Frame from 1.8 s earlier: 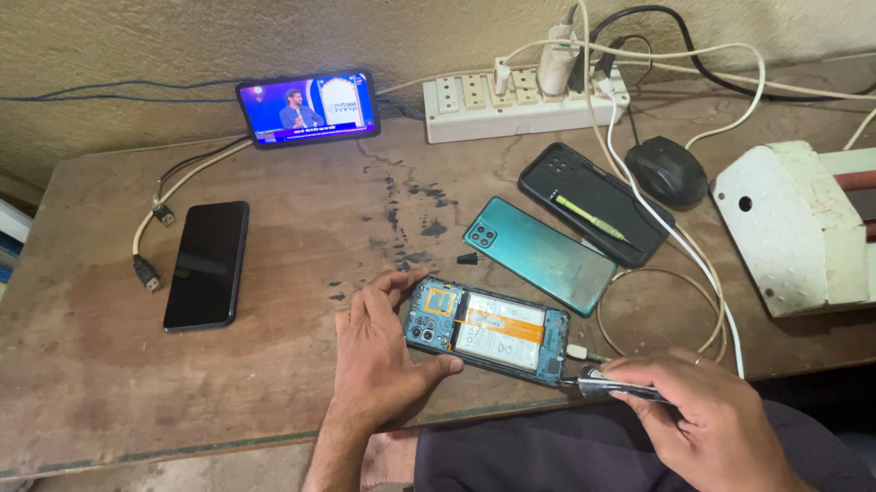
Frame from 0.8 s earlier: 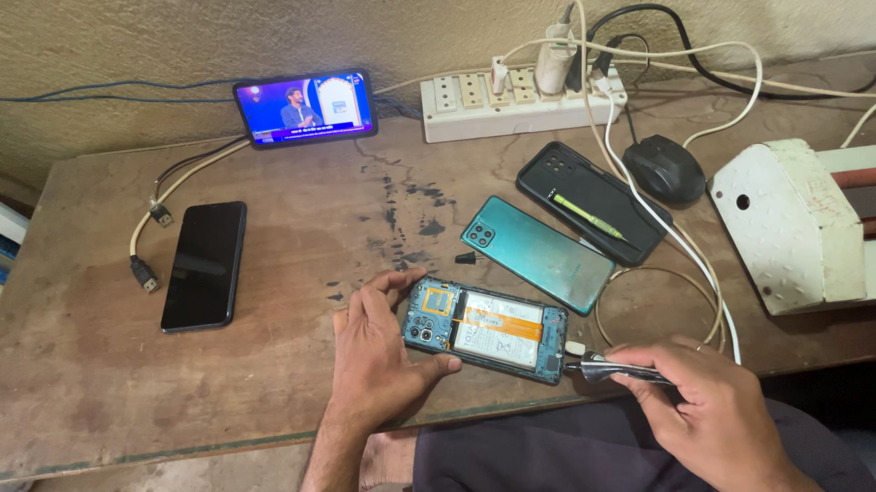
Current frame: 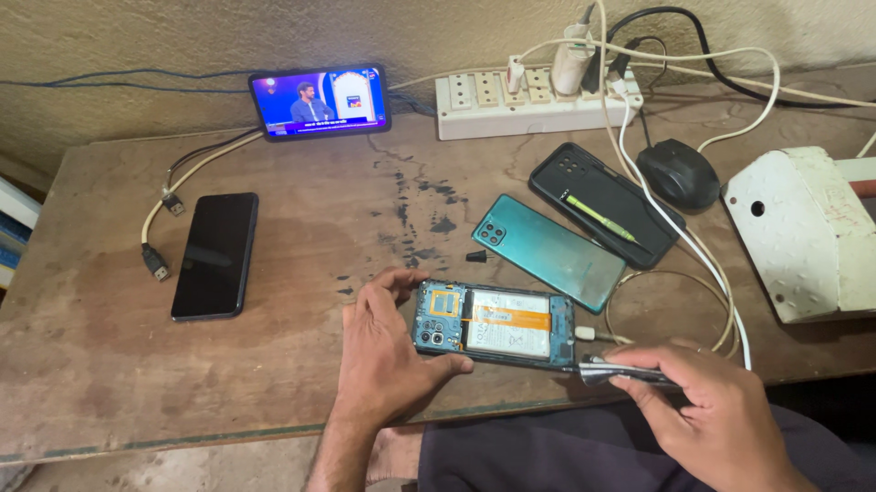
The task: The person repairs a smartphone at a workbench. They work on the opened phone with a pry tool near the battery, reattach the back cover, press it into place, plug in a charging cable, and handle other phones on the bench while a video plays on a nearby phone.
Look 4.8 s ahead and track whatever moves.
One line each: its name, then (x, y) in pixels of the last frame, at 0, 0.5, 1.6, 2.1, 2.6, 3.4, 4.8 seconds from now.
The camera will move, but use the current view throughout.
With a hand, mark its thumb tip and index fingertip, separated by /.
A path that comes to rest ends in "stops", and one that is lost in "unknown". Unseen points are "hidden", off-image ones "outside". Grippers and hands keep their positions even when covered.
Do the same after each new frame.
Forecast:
opened smartphone with exposed battery: (494, 325) (503, 330) (509, 312) (510, 308) (512, 315) (511, 319) (512, 327)
black glue tube: (623, 373) (533, 397) (481, 327) (485, 340) (489, 350) (493, 364) (510, 384)
left hand: (468, 367)/(405, 269) (445, 385)/(390, 300) (461, 388)/(400, 293) (462, 389)/(397, 293) (460, 390)/(395, 294) (458, 388)/(399, 299) (448, 389)/(402, 296)
right hand: (621, 383)/(621, 354) (521, 401)/(526, 372) (479, 332)/(476, 311) (484, 346)/(478, 325) (486, 353)/(485, 334) (491, 369)/(489, 347) (507, 388)/(504, 366)

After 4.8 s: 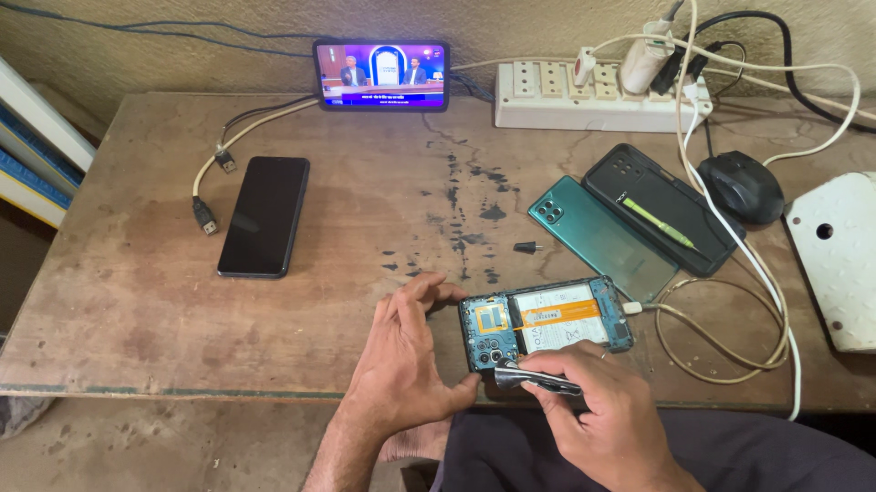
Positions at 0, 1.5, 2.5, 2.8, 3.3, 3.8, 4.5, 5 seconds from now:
black glue tube: (537, 380) (550, 424) (581, 411) (592, 409) (578, 412) (598, 404) (627, 391) (655, 381)
left hand: (471, 377)/(437, 280) (477, 383)/(436, 294) (472, 384)/(432, 294) stops
right hand: (533, 384)/(533, 362) (538, 413)/(552, 396) (570, 403)/(584, 383) (581, 401)/(595, 381) (567, 406)/(581, 386) (587, 397)/(603, 377) (617, 385)/(633, 366) (639, 374)/(657, 357)

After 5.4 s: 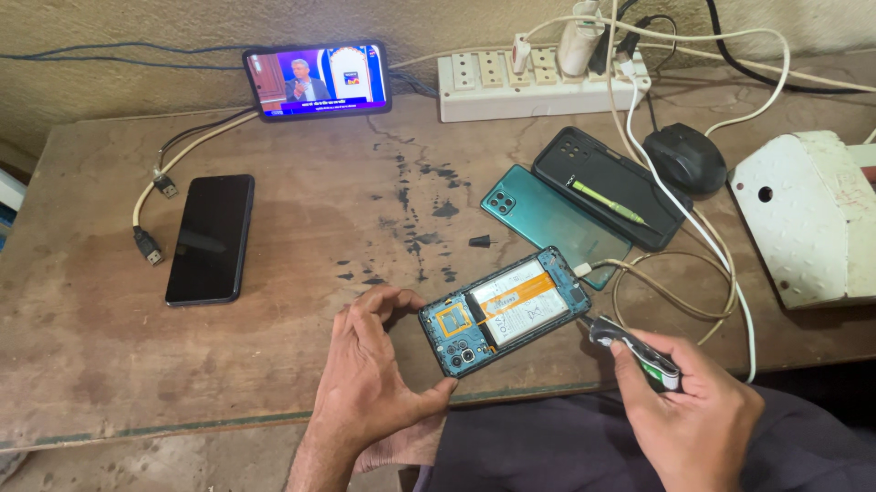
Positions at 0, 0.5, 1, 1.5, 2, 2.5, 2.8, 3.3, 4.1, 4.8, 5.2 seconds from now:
opened smartphone with exposed battery: (505, 313) (505, 313) (504, 313) (497, 297) stops
black glue tube: (635, 351) (640, 349) (643, 348) (680, 287) (617, 263) (559, 315) (545, 365) (528, 347) (534, 349) stops
small black glue cap: (480, 241) (480, 241) (480, 241) (480, 241) (524, 253) (570, 266) (622, 262) (576, 304) (565, 324) (571, 320) (559, 322)
left hand: (445, 383)/(396, 300) (444, 385)/(395, 300) (442, 384)/(391, 295) (417, 323)/(389, 268) (477, 243)/(470, 231) (556, 279)/(564, 274) (544, 324)/(543, 304) (523, 368)/(529, 312) (510, 379)/(542, 320) (512, 383)/(545, 320) (507, 371)/(540, 313)
right hand: (623, 343)/(639, 325) (627, 341)/(642, 325) (622, 346)/(636, 329) (711, 277)/(684, 278) (621, 277)/(624, 256) (568, 302)/(561, 256) (624, 285)/(609, 256) (592, 314)/(570, 292) (585, 330)/(572, 311) (596, 334)/(584, 308) (587, 337)/(576, 314)

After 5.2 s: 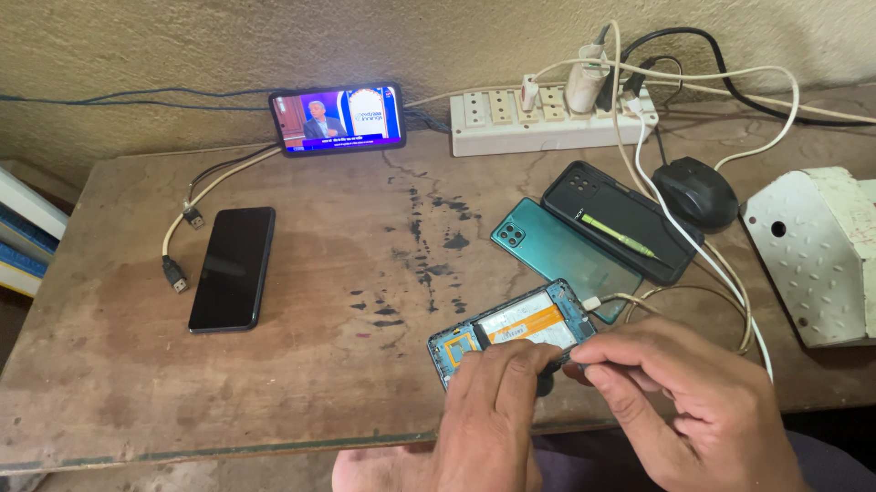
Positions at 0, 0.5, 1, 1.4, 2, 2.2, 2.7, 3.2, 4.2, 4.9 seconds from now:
opened smartphone with exposed battery: (509, 331) (509, 331) (509, 331) (509, 331) (509, 331) (509, 331) (509, 331) (509, 331) (512, 355) (511, 359)
teal phone back cover: (565, 256) (565, 256) (565, 256) (565, 256) (565, 256) (565, 256) (542, 236) (540, 303) (515, 342) (551, 303)
black glue tube: (545, 381) (543, 379) (521, 384) (513, 398) (327, 246) stops
small black glue cap: (569, 355) (563, 366) (544, 381) (537, 399) (410, 254) (377, 216) stops
beige charging cable: (652, 307) (652, 307) (652, 307) (652, 307) (633, 295) (625, 297) (616, 301) (716, 352) stops
left hand: (517, 403)/(550, 345) (519, 387)/(528, 310) (489, 388)/(510, 322) (506, 419)/(505, 326) (406, 262)/(400, 187) (517, 255)/(471, 191) (483, 208)/(480, 209) (453, 333)/(448, 311) (461, 424)/(420, 324) (468, 424)/(420, 368)
right hand: (598, 372)/(586, 348) (565, 379)/(570, 361) (555, 399)/(548, 367) (537, 411)/(533, 377) (634, 309)/(635, 292) (636, 295)/(640, 273) (621, 297)/(622, 279) (600, 280)/(587, 249) (554, 314)/(561, 282) (619, 287)/(613, 255)

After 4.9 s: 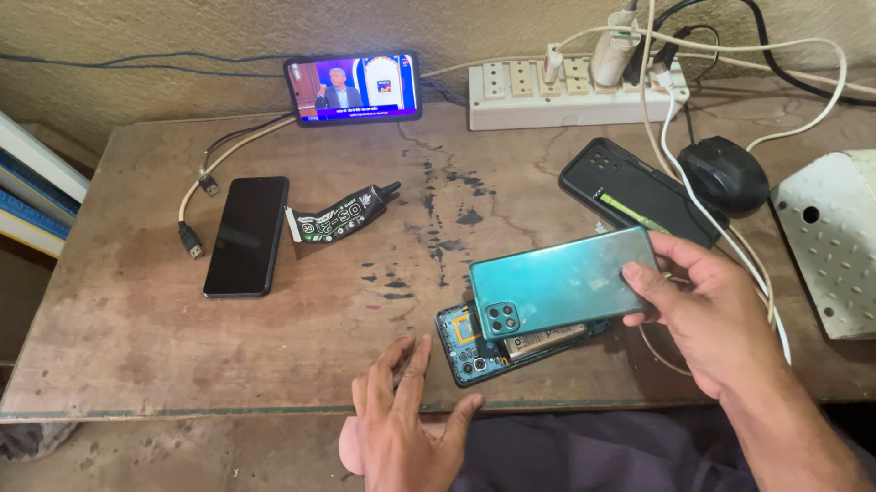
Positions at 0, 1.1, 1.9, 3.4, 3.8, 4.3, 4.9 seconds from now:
teal phone back cover: (564, 283) (523, 319) (521, 326) stops
left hand: (474, 400)/(429, 343) (449, 351)/(425, 316) (453, 354)/(450, 316) (559, 345)/(545, 296) (555, 343)/(555, 301) (563, 345)/(557, 315) (578, 337)/(545, 278)
right hand: (634, 271)/(630, 239) (570, 298)/(579, 258) (594, 312)/(578, 269) (582, 331)/(571, 279) (574, 341)/(574, 279) (581, 325)/(562, 278) (585, 329)/(572, 271)

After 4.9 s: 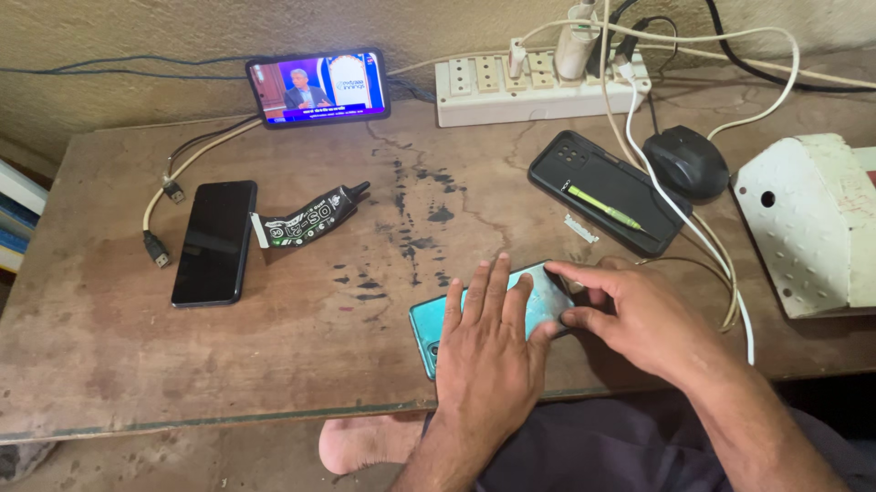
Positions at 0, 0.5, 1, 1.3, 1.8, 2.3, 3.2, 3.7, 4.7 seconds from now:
left hand: (555, 328)/(521, 272) (548, 326)/(521, 262) (549, 324)/(528, 262) (558, 328)/(530, 261) (557, 326)/(525, 261) (557, 328)/(527, 264) (544, 333)/(525, 260) (542, 338)/(526, 261) (507, 353)/(517, 295)
right hand: (563, 320)/(549, 263) (578, 344)/(548, 259) (577, 314)/(554, 269) (595, 314)/(552, 271) (565, 315)/(553, 264) (566, 314)/(547, 254) (553, 323)/(545, 258) (558, 323)/(548, 260) (561, 323)/(540, 276)

